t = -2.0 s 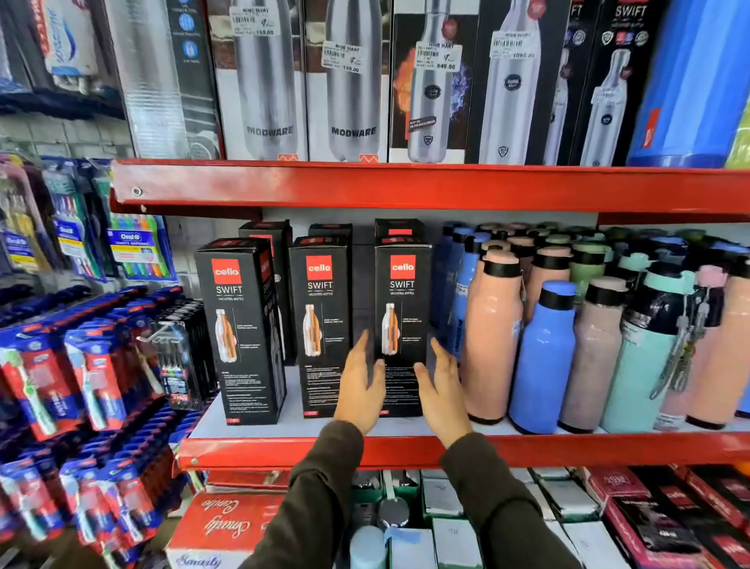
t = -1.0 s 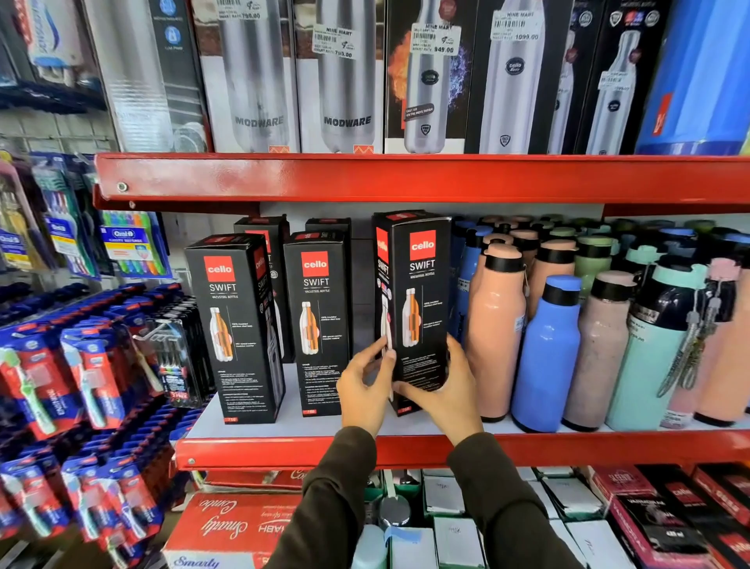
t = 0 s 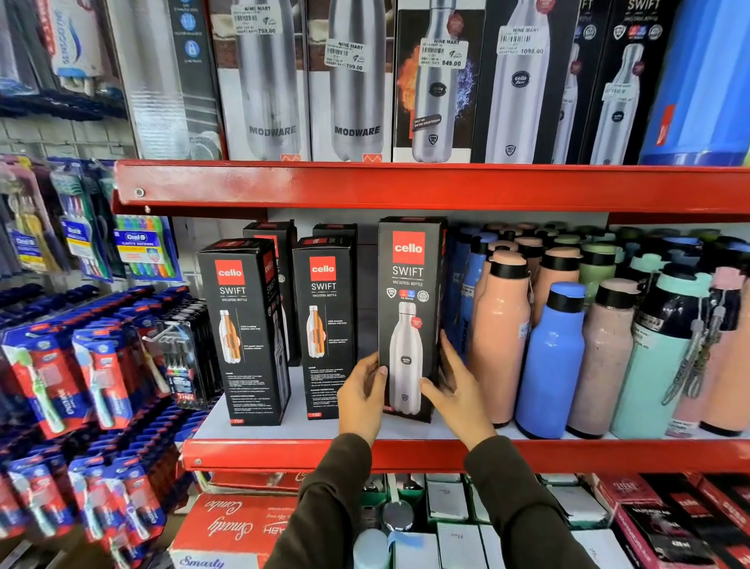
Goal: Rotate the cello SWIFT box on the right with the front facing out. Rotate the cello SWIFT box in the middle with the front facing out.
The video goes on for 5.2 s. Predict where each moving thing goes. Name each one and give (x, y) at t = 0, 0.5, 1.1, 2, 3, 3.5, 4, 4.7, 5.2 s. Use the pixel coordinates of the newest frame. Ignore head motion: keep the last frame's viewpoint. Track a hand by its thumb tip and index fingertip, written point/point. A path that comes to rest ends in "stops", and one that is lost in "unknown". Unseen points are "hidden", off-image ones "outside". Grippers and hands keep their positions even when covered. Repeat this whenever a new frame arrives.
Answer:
left hand: (384, 373)/(384, 356) (383, 378)/(378, 364) (385, 379)/(380, 366) (307, 371)/(291, 345) (288, 388)/(305, 361) (296, 371)/(293, 351) (295, 376)/(293, 354) (299, 385)/(298, 360) (301, 386)/(301, 361)
right hand: (420, 381)/(438, 330) (425, 386)/(430, 337) (423, 385)/(432, 345) (348, 382)/(360, 352) (308, 392)/(345, 344) (313, 392)/(350, 330) (337, 385)/(350, 346) (344, 387)/(353, 362) (345, 389)/(354, 363)

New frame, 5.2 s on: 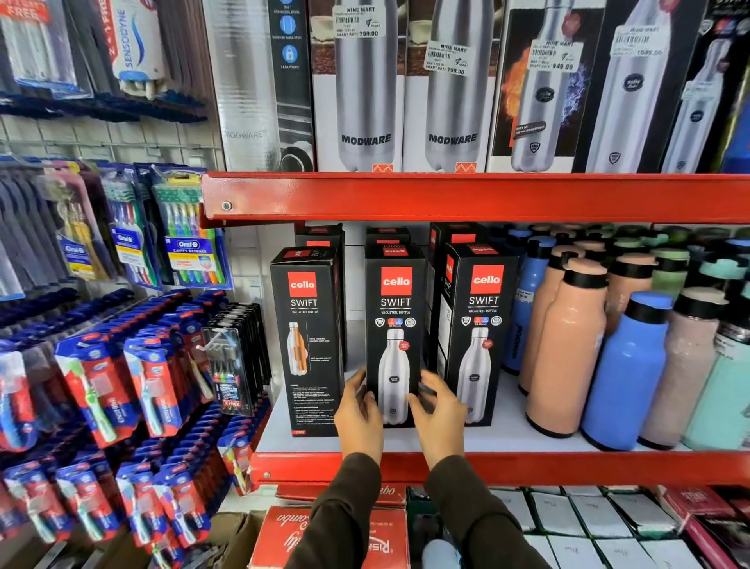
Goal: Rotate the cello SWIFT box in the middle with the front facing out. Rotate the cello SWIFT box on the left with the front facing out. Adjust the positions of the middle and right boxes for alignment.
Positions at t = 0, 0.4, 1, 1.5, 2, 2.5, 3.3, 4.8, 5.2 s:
black cello SWIFT box: (308, 341) (308, 341) (312, 341) (305, 334) (302, 336) (289, 340) (308, 339) (299, 352) (299, 352)
left hand: (368, 397)/(365, 371) (356, 391)/(355, 368) (294, 385)/(285, 361) (268, 373)/(283, 361) (264, 373)/(267, 352) (272, 382)/(270, 359) (283, 383)/(283, 363) (295, 401)/(291, 373) (369, 376)/(353, 348)
right hand: (410, 399)/(417, 373) (409, 392)/(412, 374) (337, 387)/(343, 364) (319, 384)/(333, 360) (292, 403)/(324, 354) (311, 392)/(326, 348) (328, 389)/(336, 362) (403, 389)/(412, 365) (412, 373)/(423, 352)

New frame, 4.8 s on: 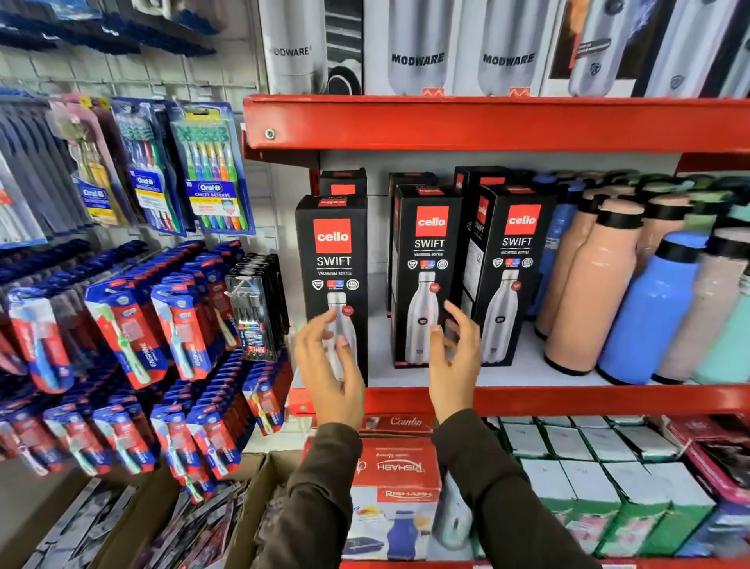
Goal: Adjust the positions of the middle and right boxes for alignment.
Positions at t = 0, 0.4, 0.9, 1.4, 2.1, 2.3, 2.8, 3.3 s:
black cello SWIFT box: (424, 277) (424, 277) (424, 281) (429, 291) stops
left hand: (338, 336)/(334, 309) (402, 316)/(384, 290) (399, 314)/(391, 304) (404, 333)/(394, 319) (407, 346)/(392, 323) (434, 345)/(420, 317) (487, 315)/(468, 298) (483, 317)/(473, 313)
right hand: (437, 328)/(445, 305) (442, 315)/(451, 295) (439, 318)/(447, 304) (446, 339)/(450, 320) (468, 345)/(462, 328) (508, 334)/(503, 318) (520, 316)/(523, 296) (523, 322)/(529, 308)

